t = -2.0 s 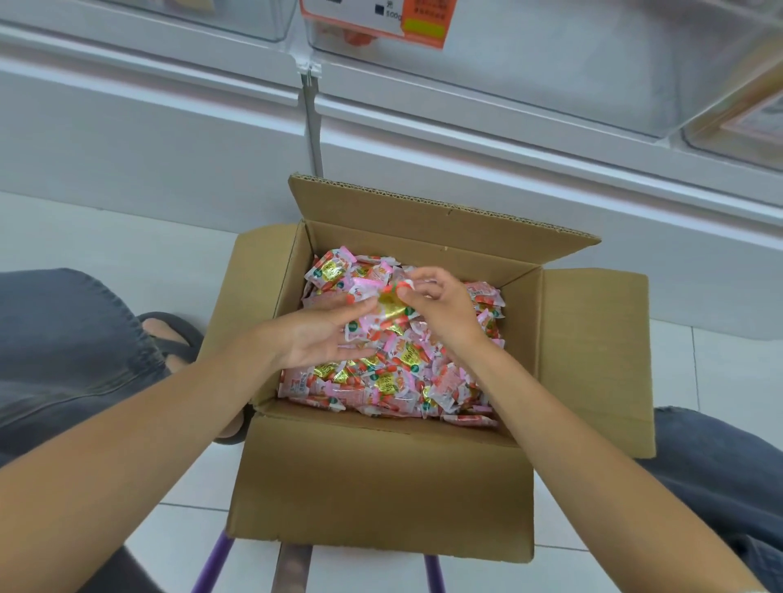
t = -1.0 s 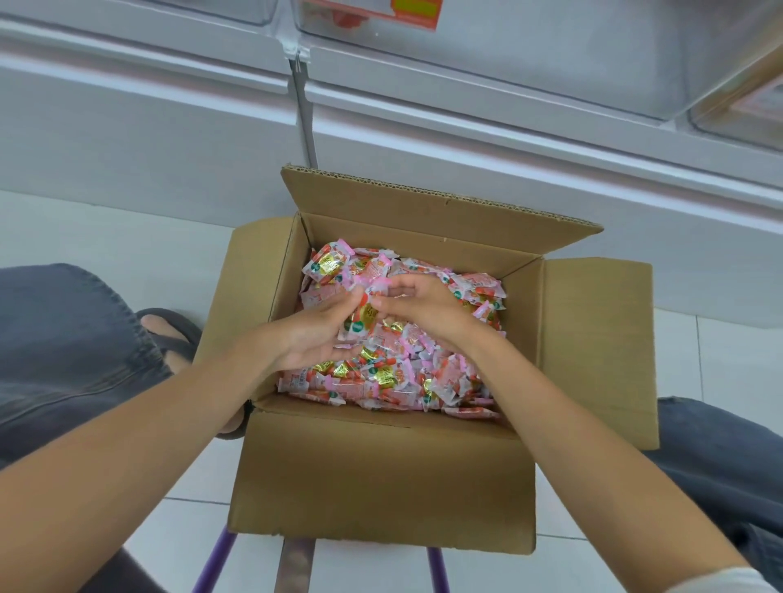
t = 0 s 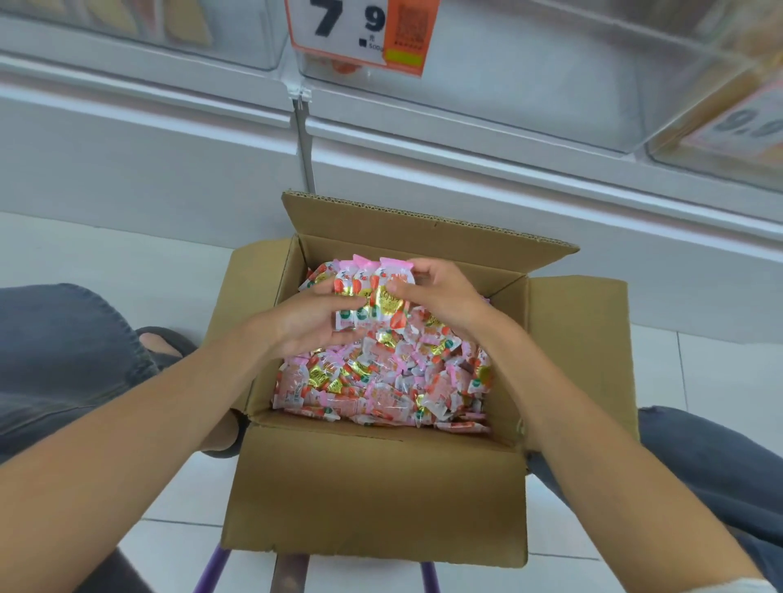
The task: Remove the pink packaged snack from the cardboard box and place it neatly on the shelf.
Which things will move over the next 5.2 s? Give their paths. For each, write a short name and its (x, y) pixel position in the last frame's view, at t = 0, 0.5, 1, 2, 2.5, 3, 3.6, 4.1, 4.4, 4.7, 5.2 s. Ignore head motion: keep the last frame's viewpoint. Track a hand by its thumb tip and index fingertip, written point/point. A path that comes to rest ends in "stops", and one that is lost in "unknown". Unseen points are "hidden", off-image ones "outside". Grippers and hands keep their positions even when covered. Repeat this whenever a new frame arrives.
bunch of pink snack packets: (373, 293) (437, 196) outside outside outside outside outside outside outside outside outside
left hand: (376, 302)/(365, 282) (445, 214)/(430, 186) outside outside outside outside outside outside outside outside outside
right hand: (384, 286)/(388, 288) (432, 168)/(416, 176) (514, 30)/(488, 6) outside outside outside outside outside outside outside outside

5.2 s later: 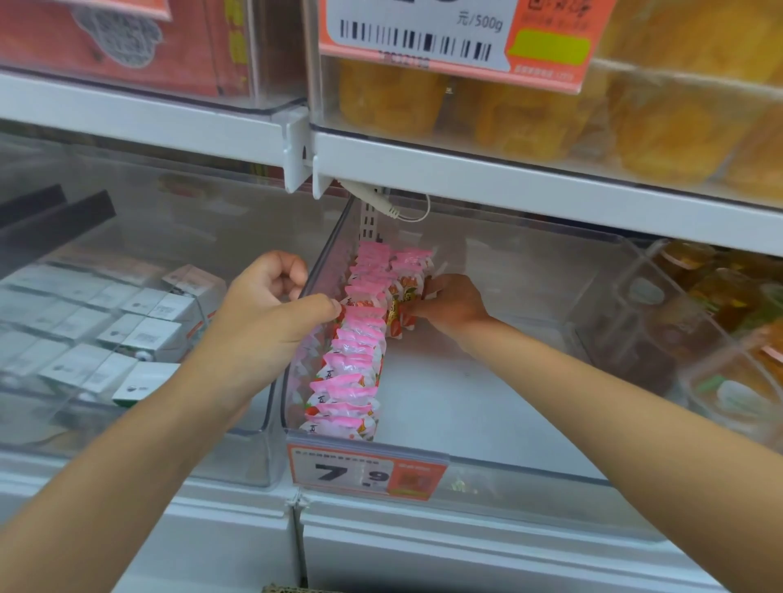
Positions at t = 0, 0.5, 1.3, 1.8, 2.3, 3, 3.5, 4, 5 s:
bunch of pink snack packets: (410, 281) (412, 284) (407, 279) (407, 279) (409, 278) (409, 279) (409, 282) (430, 336) hidden
left hand: (337, 305)/(306, 287) (344, 311)/(307, 288) (334, 306)/(307, 287) (335, 306)/(309, 289) (335, 306)/(307, 289) (334, 306)/(306, 289) (338, 308)/(306, 287) (392, 503)/(382, 507) outside
right hand: (405, 311)/(412, 313) (414, 306)/(442, 292) (373, 291)/(351, 299) (334, 338)/(342, 314) (377, 311)/(406, 298) (395, 299)/(414, 282) (408, 304)/(431, 273) (484, 476)/(468, 453) outside

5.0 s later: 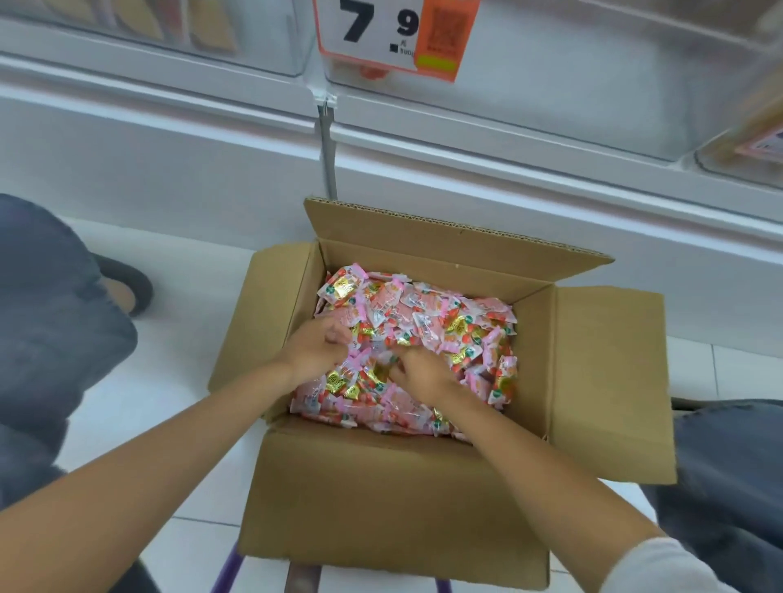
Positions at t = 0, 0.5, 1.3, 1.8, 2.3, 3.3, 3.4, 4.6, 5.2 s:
bunch of pink snack packets: hidden (343, 313) (364, 310) (353, 321) (367, 307) (356, 326) (353, 329) (491, 59) outside
left hand: (344, 348)/(353, 339) (346, 328)/(343, 311) (366, 299)/(356, 318) (370, 313)/(343, 307) (375, 330)/(371, 312) (363, 328)/(361, 316) (357, 327)/(357, 316) (474, 38)/(501, 84) outside
right hand: (393, 365)/(388, 359) (384, 295)/(395, 303) (425, 305)/(415, 291) (449, 330)/(450, 328) (404, 313)/(402, 315) (391, 347)/(393, 341) (380, 380)/(387, 358) (499, 102)/(466, 88) outside

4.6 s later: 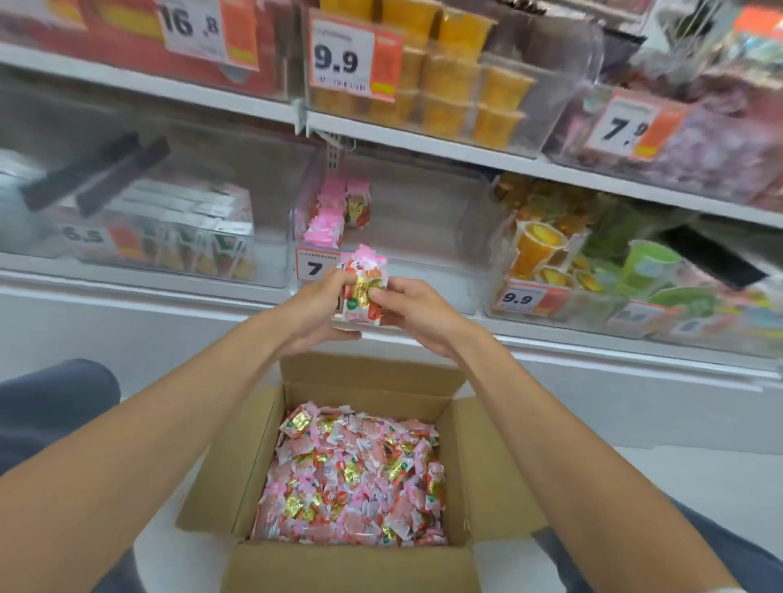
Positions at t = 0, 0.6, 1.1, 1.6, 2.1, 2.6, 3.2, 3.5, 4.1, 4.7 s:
bunch of pink snack packets: (362, 286) (383, 204) (361, 221) (363, 225) (356, 220) (356, 213) (357, 218) (353, 212) (357, 217) hidden
left hand: (357, 280)/(372, 291) (316, 190)/(315, 192) (309, 200)/(308, 177) (308, 200)/(308, 179) (309, 200)/(308, 179) (309, 199)/(309, 179) (309, 199)/(309, 179) (308, 200)/(308, 179) (359, 288)/(359, 284) (313, 456)/(317, 450)
right hand: (370, 297)/(359, 293) (383, 210)/(380, 212) (352, 232)/(371, 215) (358, 231)/(369, 235) (351, 240)/(354, 232) (347, 231)/(357, 232) (349, 236)/(355, 218) (345, 234)/(352, 222) (385, 279)/(378, 270) (405, 473)/(394, 458)

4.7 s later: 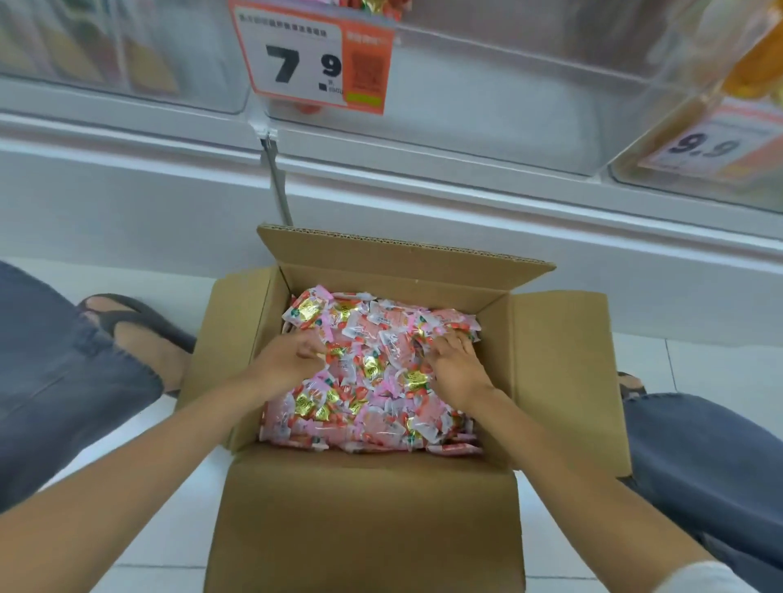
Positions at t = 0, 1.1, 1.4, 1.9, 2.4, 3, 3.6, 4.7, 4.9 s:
bunch of pink snack packets: hidden (339, 368) (302, 358) (300, 353) (329, 352) (324, 366) (333, 334) outside outside
left hand: (322, 362)/(328, 354) (357, 392)/(332, 359) (324, 384)/(322, 357) (326, 366)/(324, 345) (336, 360)/(336, 337) (334, 374)/(335, 354) (319, 333)/(318, 322) outside outside
right hand: (437, 374)/(424, 356) (352, 370)/(361, 363) (345, 402)/(341, 397) (357, 347)/(367, 358) (338, 366)/(350, 353) (354, 354)/(351, 348) (356, 352)/(359, 344) outside outside

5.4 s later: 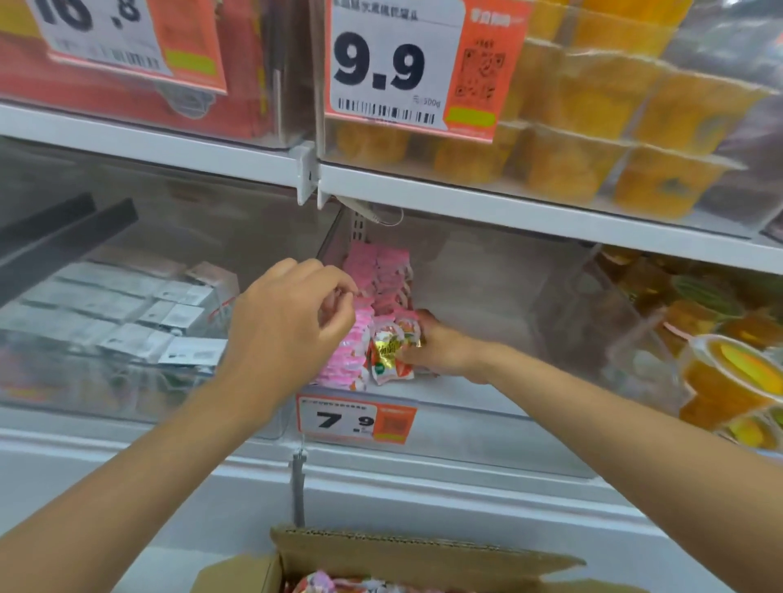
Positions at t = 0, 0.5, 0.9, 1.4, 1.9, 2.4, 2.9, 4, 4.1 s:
bunch of pink snack packets: (394, 346) (390, 356) (392, 338) (398, 330) (394, 336) (391, 336) (391, 330) stops
left hand: (342, 295)/(349, 298) (341, 298)/(349, 303) (342, 295)/(352, 303) (342, 296)/(351, 304) (342, 296)/(351, 304) (341, 298)/(351, 304) (342, 296)/(351, 304) outside outside
right hand: (399, 353)/(391, 331) (380, 363)/(378, 335) (387, 353)/(389, 332) (390, 340)/(406, 316) (386, 355)/(395, 340) (384, 357)/(396, 348) (382, 343)/(401, 317) outside outside

